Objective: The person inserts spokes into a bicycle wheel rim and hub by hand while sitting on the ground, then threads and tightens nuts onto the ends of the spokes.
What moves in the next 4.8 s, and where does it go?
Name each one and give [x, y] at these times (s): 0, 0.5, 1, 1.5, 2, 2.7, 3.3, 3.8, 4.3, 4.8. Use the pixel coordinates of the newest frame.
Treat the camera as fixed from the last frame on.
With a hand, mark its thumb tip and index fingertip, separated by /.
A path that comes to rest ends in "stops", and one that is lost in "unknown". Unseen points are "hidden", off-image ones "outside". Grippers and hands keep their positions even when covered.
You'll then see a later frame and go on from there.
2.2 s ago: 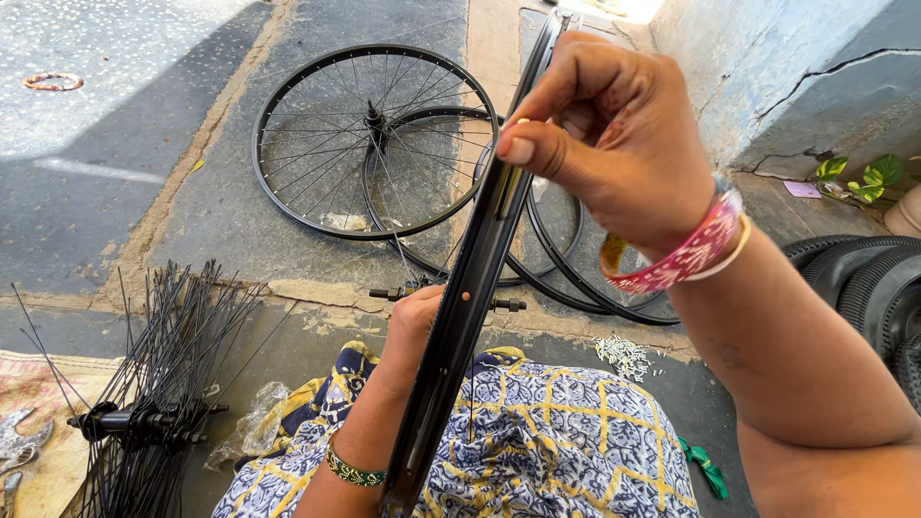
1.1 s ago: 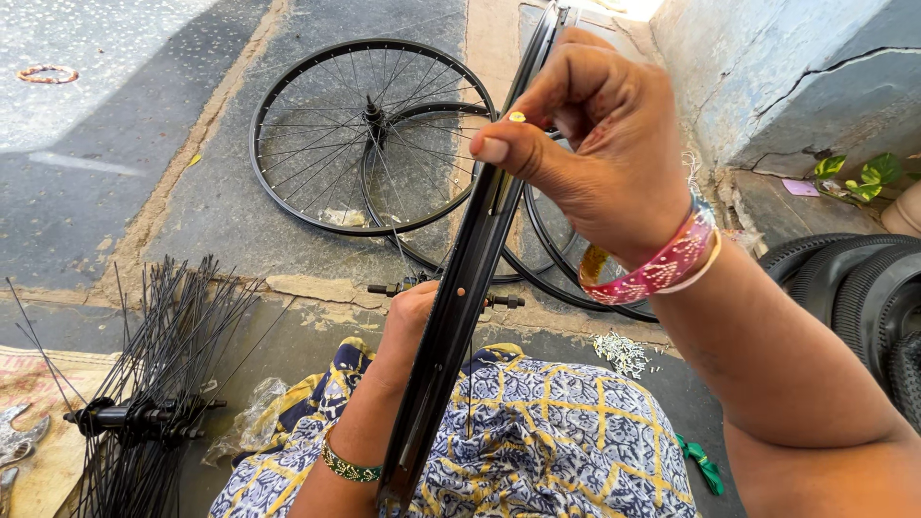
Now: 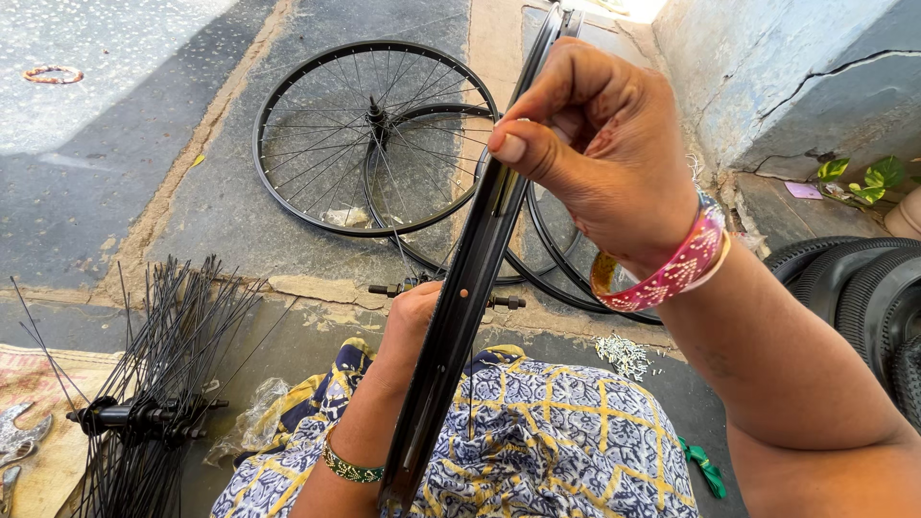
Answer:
black bicycle wheel rim: [469, 270] [463, 272] [464, 268] [468, 264] [461, 260] [480, 252] [468, 260] stops
right hand: [506, 142]/[525, 134] [489, 133]/[503, 133] [615, 221]/[605, 222] [577, 369]/[569, 361] [560, 418]/[542, 410] [488, 420]/[452, 450] [420, 428]/[373, 448] [404, 465]/[366, 475] [415, 448]/[371, 464] [372, 458]/[396, 431]

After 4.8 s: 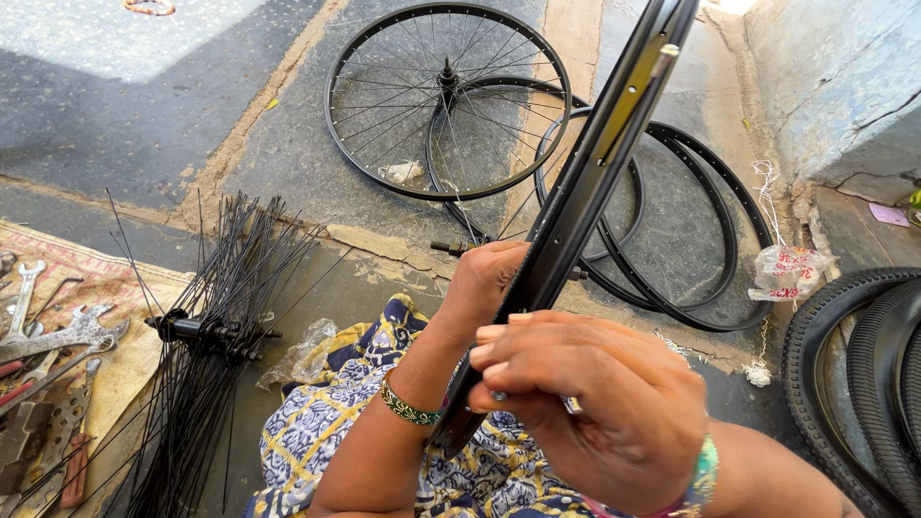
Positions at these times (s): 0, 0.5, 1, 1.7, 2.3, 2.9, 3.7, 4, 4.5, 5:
black bicycle wheel rim: [561, 230] [563, 228] [571, 226] [579, 228] [579, 231] [567, 230] [571, 228] [569, 229] [525, 228] [531, 219]
black wheel hub with spokes: [509, 260] [513, 263] [521, 262] [533, 261] [524, 259] [525, 260] [535, 255] [537, 255] [570, 226] [570, 226]
small metal spoke nut: [499, 396] [487, 401] [494, 412] hidden hidden [490, 411] [504, 414] [526, 317] [552, 201] [572, 108]
left hand: [538, 279]/[546, 261] [532, 279]/[544, 267] [536, 280]/[546, 265] [542, 293]/[551, 269] [545, 291]/[552, 259] [532, 282]/[546, 267] [531, 274]/[547, 259] [534, 277]/[540, 266] [486, 263]/[500, 270] [481, 379]/[435, 332]
right hand: [475, 388]/[505, 365] [451, 407]/[477, 357] [457, 422]/[492, 375] [480, 473]/[512, 378] [469, 462]/[515, 368] [459, 426]/[511, 389] [463, 422]/[513, 383] [501, 444]/[487, 407] [497, 340]/[511, 330] [547, 347]/[576, 297]

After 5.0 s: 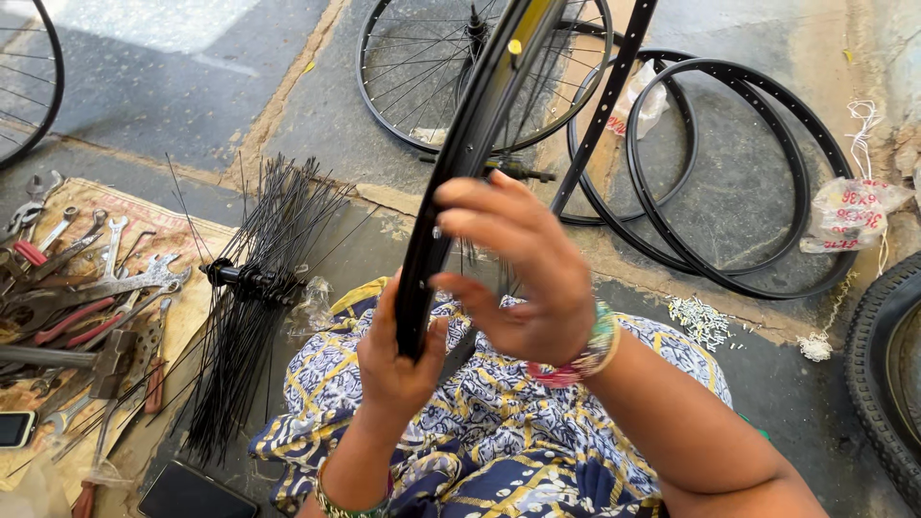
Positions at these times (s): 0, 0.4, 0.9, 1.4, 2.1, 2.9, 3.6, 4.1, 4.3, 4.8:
black bicycle wheel rim: [468, 158] [517, 157] [518, 146] [533, 135] [511, 143] [505, 134] [506, 124] [499, 120] [489, 119] [533, 140]
black wheel hub with spokes: [492, 167] [492, 167] [492, 167] [492, 167] [492, 167] [547, 160] [576, 147] [576, 147] [576, 147] [558, 177]
thin black spoke: hidden hidden hidden hidden [496, 163] [488, 160] [483, 142] [476, 144] [464, 143] [503, 185]
left hand: [444, 321]/[395, 274] [450, 221]/[412, 149] [459, 148]/[405, 91] [447, 151]/[453, 82] [476, 181]/[463, 169] [462, 177]/[447, 167] [454, 149]/[440, 139] [435, 157]/[429, 137] [431, 150]/[416, 137] [506, 182]/[490, 170]
right hand: [453, 281]/[467, 229] [564, 301]/[566, 277] [569, 265]/[567, 256] [517, 260]/[507, 201] [468, 262]/[464, 257] [481, 251]/[490, 235] [450, 244]/[438, 238] [451, 248]/[440, 251] [460, 254]/[453, 258] [535, 189]/[526, 186]

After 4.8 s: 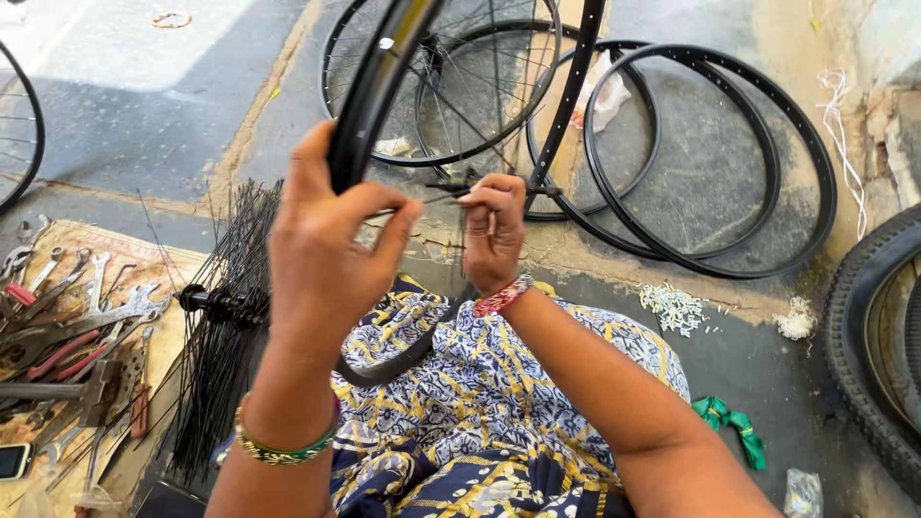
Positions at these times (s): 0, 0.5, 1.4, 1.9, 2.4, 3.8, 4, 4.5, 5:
black bicycle wheel rim: [439, 158] [442, 184] [430, 203] [438, 198] [436, 207] [448, 208] stops
black wheel hub with spokes: [494, 187] [501, 205] [489, 197] [481, 194] [484, 191] stops
left hand: [417, 204]/[398, 194] [392, 269]/[338, 200] [361, 325]/[373, 334] [363, 323]/[367, 347] [370, 324]/[382, 338] [382, 327]/[379, 317] [379, 324]/[375, 315] [377, 324]/[376, 321] [378, 327]/[380, 324]
right hand: [474, 200]/[464, 199] [482, 220]/[471, 224] [480, 218]/[495, 231] [472, 223]/[490, 228] [480, 218]/[499, 225] [484, 209]/[501, 227] stops

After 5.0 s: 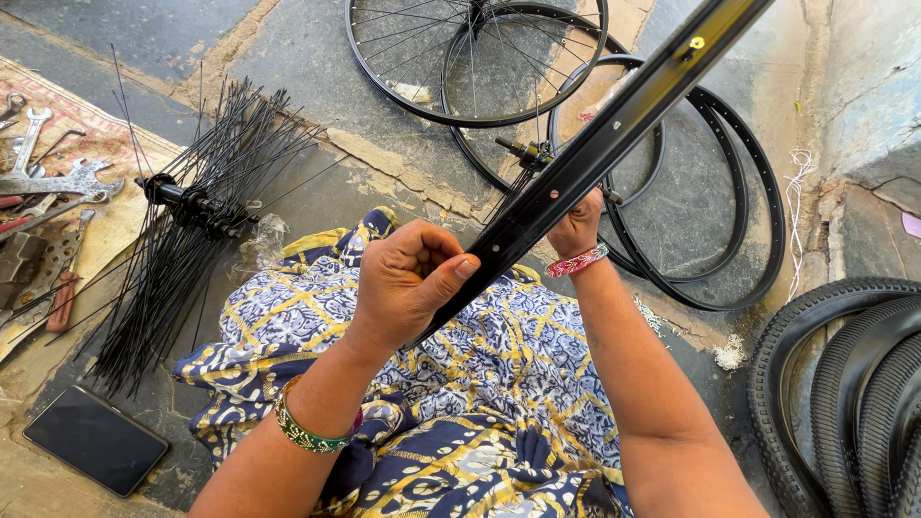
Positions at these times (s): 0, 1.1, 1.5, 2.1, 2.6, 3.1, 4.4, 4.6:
black bicycle wheel rim: [583, 161] [553, 166] [517, 144] [599, 195] [625, 177] [632, 163] [559, 154] [550, 167]
black wheel hub with spokes: [558, 168] [533, 160] [548, 163] [554, 137] [584, 124] [596, 123] [551, 178] [544, 179]
left hand: [468, 262]/[458, 261] [489, 207]/[487, 210] [489, 146]/[506, 132] [520, 150]/[514, 159] [568, 146]/[541, 158] [592, 147]/[566, 159] [539, 179]/[569, 188] [552, 212]/[566, 202]
right hand: [551, 186]/[550, 208] [542, 167]/[530, 178] [543, 135]/[535, 167] [610, 213]/[627, 190] [640, 324]/[633, 299] [652, 312]/[653, 310] [676, 55]/[687, 44] [621, 9]/[645, 3]

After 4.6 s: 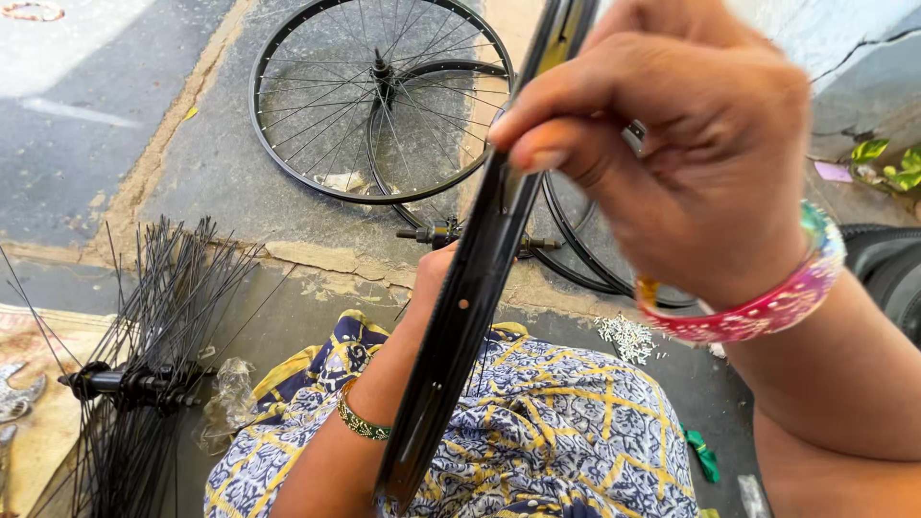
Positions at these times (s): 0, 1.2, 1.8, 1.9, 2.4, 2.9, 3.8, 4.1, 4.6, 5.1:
black bicycle wheel rim: [479, 252] [487, 263] [498, 262] [498, 262] [501, 259] [502, 260] [496, 258] [507, 253] [499, 249] [509, 251]
small metal spoke nut: hidden [505, 163] [522, 167] [525, 168] [527, 174] hidden hidden [517, 180] stops
right hand: [497, 150]/[519, 130] [469, 246]/[504, 121] [482, 197]/[494, 167] [458, 205]/[493, 157] [470, 211]/[508, 171] [479, 216]/[507, 171] [483, 237]/[483, 181] [506, 247]/[494, 158] [767, 189]/[722, 152] [585, 320]/[571, 299]

